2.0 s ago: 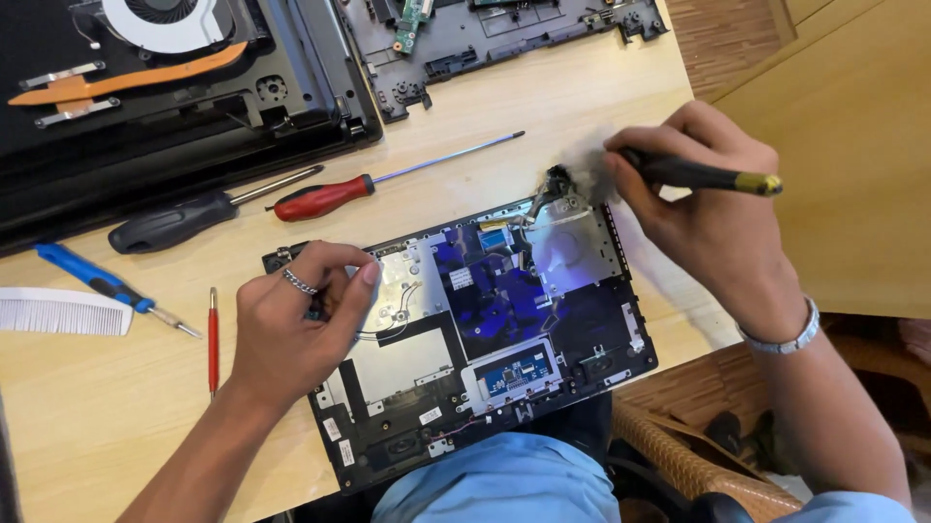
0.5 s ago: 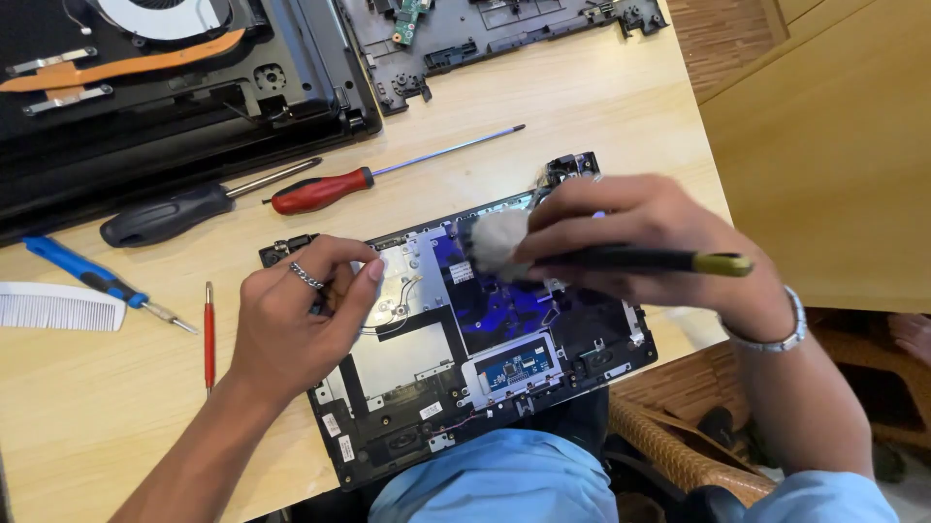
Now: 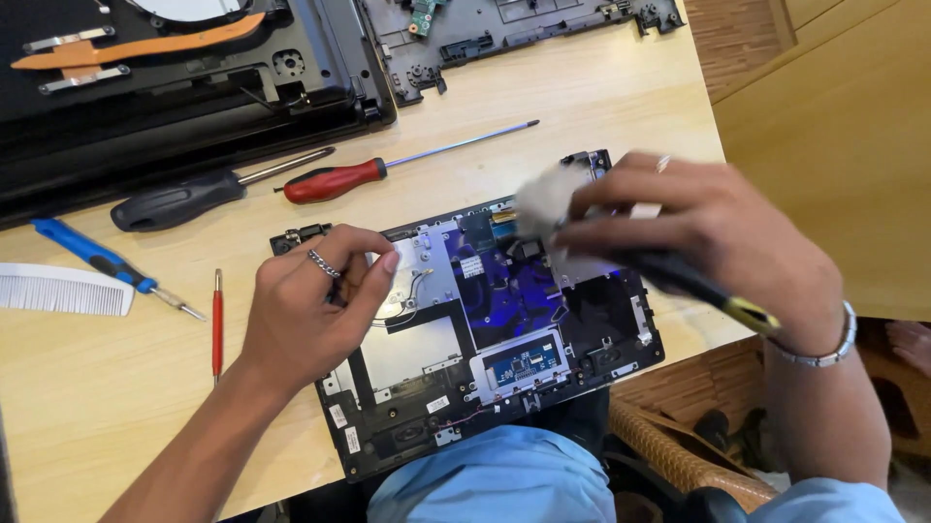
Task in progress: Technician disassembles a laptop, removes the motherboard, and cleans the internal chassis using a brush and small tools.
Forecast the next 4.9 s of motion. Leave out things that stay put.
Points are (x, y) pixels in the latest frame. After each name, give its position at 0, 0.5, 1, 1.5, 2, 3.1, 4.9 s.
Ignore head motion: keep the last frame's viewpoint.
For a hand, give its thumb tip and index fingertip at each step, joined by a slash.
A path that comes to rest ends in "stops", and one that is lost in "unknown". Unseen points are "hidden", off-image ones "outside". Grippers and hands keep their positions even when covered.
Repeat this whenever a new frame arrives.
black-handled brush with white bristles: (633, 253) (713, 308) (748, 399) (735, 299) (644, 453) (645, 437) (695, 336)
left hand: (391, 259)/(388, 257) (394, 258)/(391, 259) (396, 262)/(392, 260) (394, 263)/(391, 261) (395, 261)/(395, 264) (399, 267)/(393, 275) unknown
right hand: (595, 256)/(564, 239) (652, 315)/(655, 308) (682, 386)/(675, 383) (668, 270)/(676, 268) (602, 425)/(606, 430) (593, 393)/(585, 391) (645, 318)/(645, 313)

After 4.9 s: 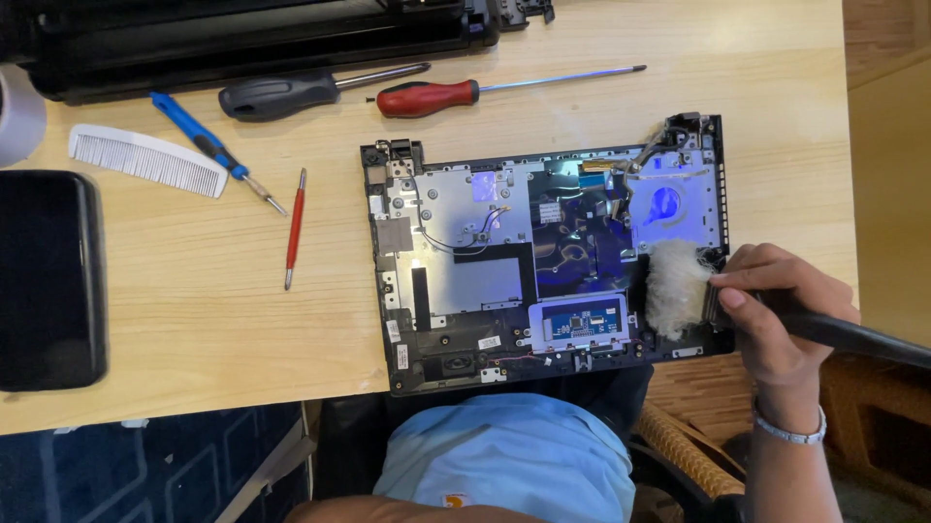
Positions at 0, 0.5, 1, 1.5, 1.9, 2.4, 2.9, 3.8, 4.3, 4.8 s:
black-handled brush with white bristles: (778, 315) (786, 317) (783, 316) (771, 317) (767, 298) (823, 269) (784, 342) (586, 304) (499, 344) (449, 398)
right hand: (724, 288)/(723, 284) (721, 287)/(718, 284) (724, 283)/(721, 280) (718, 260)/(746, 251) (729, 240)/(736, 248) (784, 229)/(785, 235) (720, 294)/(726, 282) (520, 294)/(536, 266) (461, 310)/(472, 324) (404, 389)/(419, 394)

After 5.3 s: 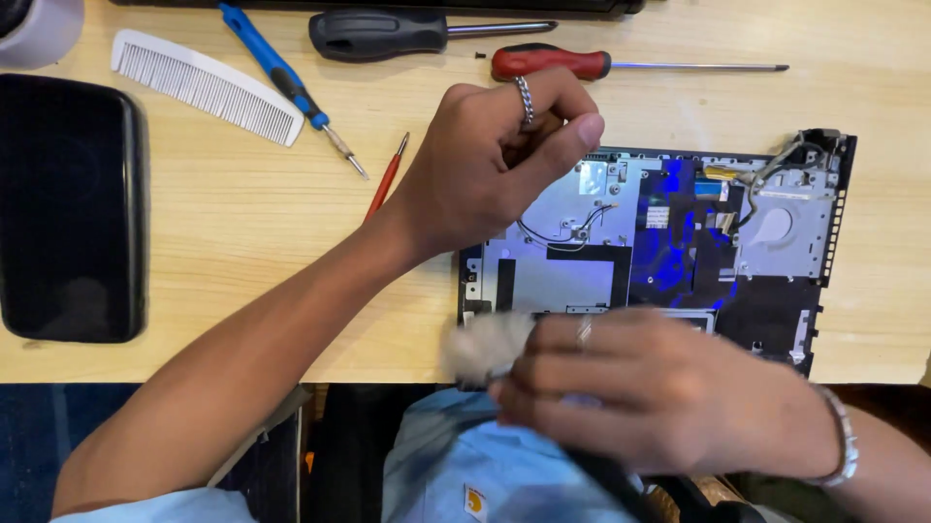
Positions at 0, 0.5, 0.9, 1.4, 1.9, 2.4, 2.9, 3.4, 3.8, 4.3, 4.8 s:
black-handled brush with white bristles: (560, 421) (591, 309) (573, 281) (639, 199) (702, 363) (728, 438) (848, 290) (700, 323) (603, 370) (632, 190) (876, 230)
left hand: (593, 127)/(575, 155) (435, 16)/(546, 35) (434, 30)/outside (495, 48)/(564, 12) (587, 101)/(616, 85) (613, 131)/(616, 128) (608, 132)/(612, 123) (537, 41)/(583, 47) (493, 16)/(553, 36) (474, 10)/(549, 26) (499, 18)/(565, 35)
right hand: (496, 415)/(524, 407) (531, 283)/(534, 255) (516, 264)/(512, 234) (586, 177)/(603, 153) (644, 347)/(636, 309) (690, 451)/(652, 415) (808, 268)/(820, 236) (633, 331)/(642, 302) (563, 360)/(541, 345) (584, 163)/(590, 136) (749, 232)/(783, 214)

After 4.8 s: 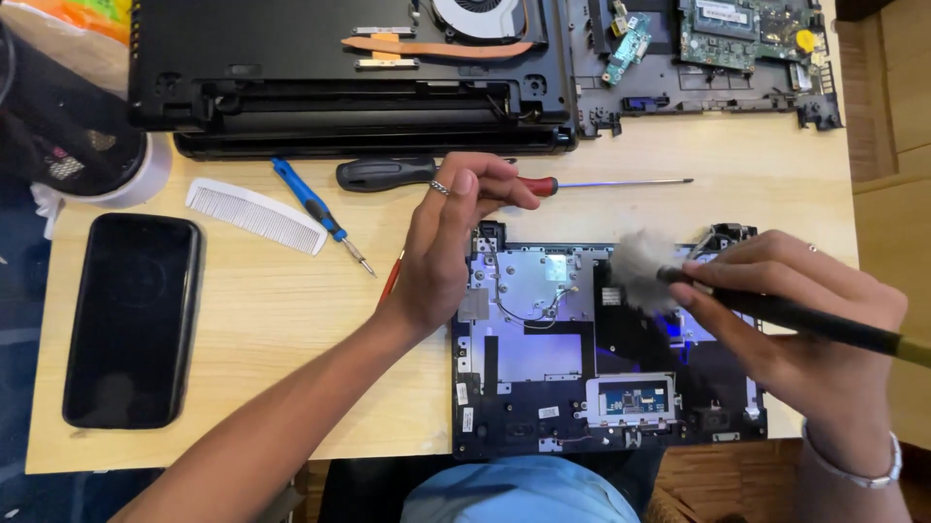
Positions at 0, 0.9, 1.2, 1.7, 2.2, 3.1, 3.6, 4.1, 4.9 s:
black-handled brush with white bristles: (742, 301) (658, 393) (678, 332) (725, 382) (770, 363) (823, 337) (862, 276) (794, 404) (814, 465)
left hand: (465, 177)/(513, 179) (507, 191)/(532, 187) (519, 198)/(531, 189) (530, 212)/(534, 189) (533, 213)/(537, 191) (536, 216)/(534, 189) (537, 217)/(534, 191) (538, 214)/(536, 190) (536, 214)/(539, 197)
right hand: (661, 306)/(682, 291) (668, 423)/(658, 411) (659, 346)/(658, 324) (707, 398)/(702, 389) (751, 394)/(742, 380) (777, 329)/(799, 353) (839, 224)/(861, 252) (772, 389)/(780, 395) (797, 487)/(773, 405)

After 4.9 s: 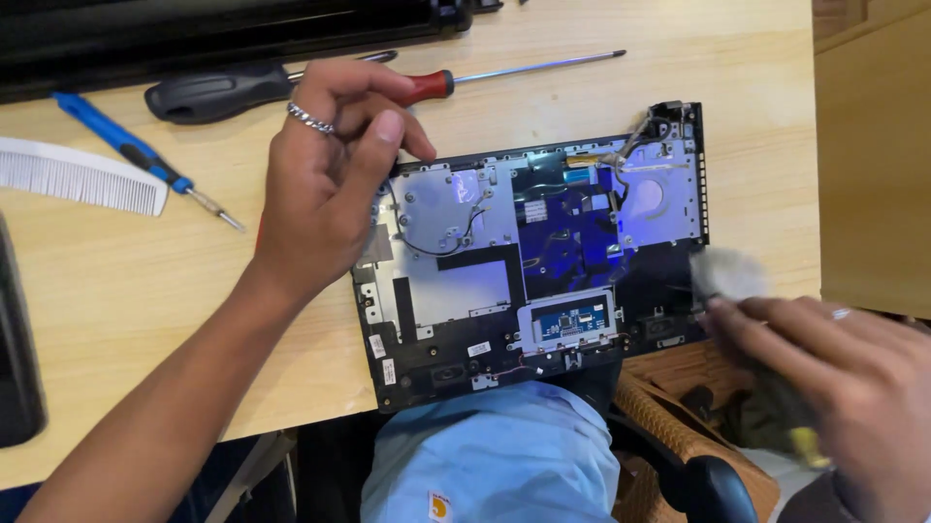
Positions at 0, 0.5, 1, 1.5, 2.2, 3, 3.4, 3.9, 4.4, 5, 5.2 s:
black-handled brush with white bristles: (756, 356) (577, 393) (644, 406) (819, 163) (744, 46) stops
thin red double-ended pry tool: hidden hidden hidden hidden hidden (264, 245) (275, 214) (552, 306) (532, 340) hidden hidden
left hand: (393, 119)/(402, 94) (377, 109)/(393, 89) (380, 111)/(396, 90) (383, 102)/(403, 87) (427, 142)/(431, 122) (220, 139)/(194, 175) (273, 226)/(248, 244) (545, 309)/(554, 286) (515, 335)/(532, 326) (550, 344)/(574, 357) (563, 346)/(545, 349)
right hand: (734, 387)/(713, 306) (516, 373)/(509, 344) (585, 414)/(557, 393) (811, 185)/(828, 105) (688, 51)/(686, 53) (649, 107)/(655, 91) (648, 111)/(655, 97) (647, 98)/(651, 103) (644, 97)/(654, 102) (632, 226)/(619, 217) (562, 370)/(536, 322)

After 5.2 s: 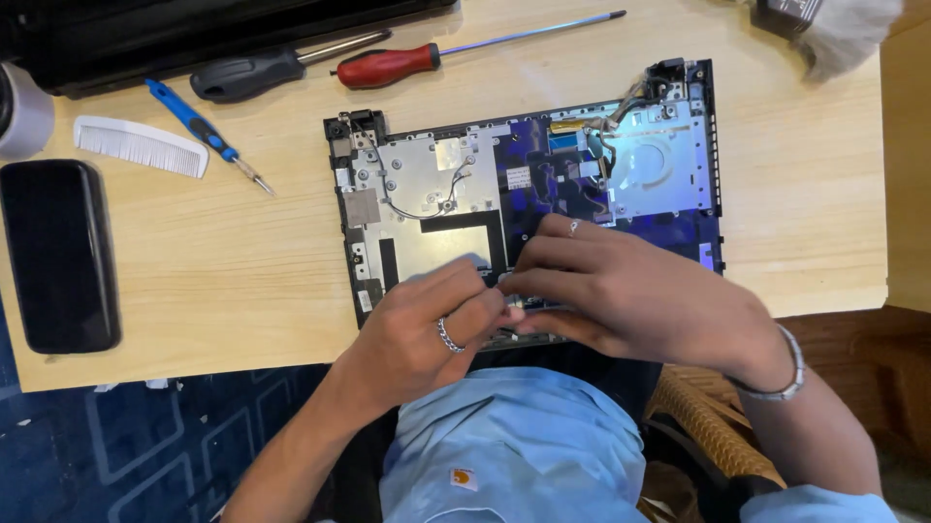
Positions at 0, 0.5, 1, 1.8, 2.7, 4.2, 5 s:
thin red double-ended pry tool: hidden hidden (494, 297) hidden (493, 311) (465, 309) hidden
left hand: (515, 307)/(495, 308) (506, 327)/(514, 308) (511, 310)/(488, 297) (541, 312)/(534, 286) (543, 317)/(536, 280) (517, 306)/(488, 300) (509, 296)/(483, 304)
right hand: (517, 333)/(502, 288) (514, 314)/(511, 313) (507, 304)/(511, 304) (557, 298)/(535, 287) (546, 300)/(540, 304) (334, 457)/(317, 423) (426, 491)/(405, 459)

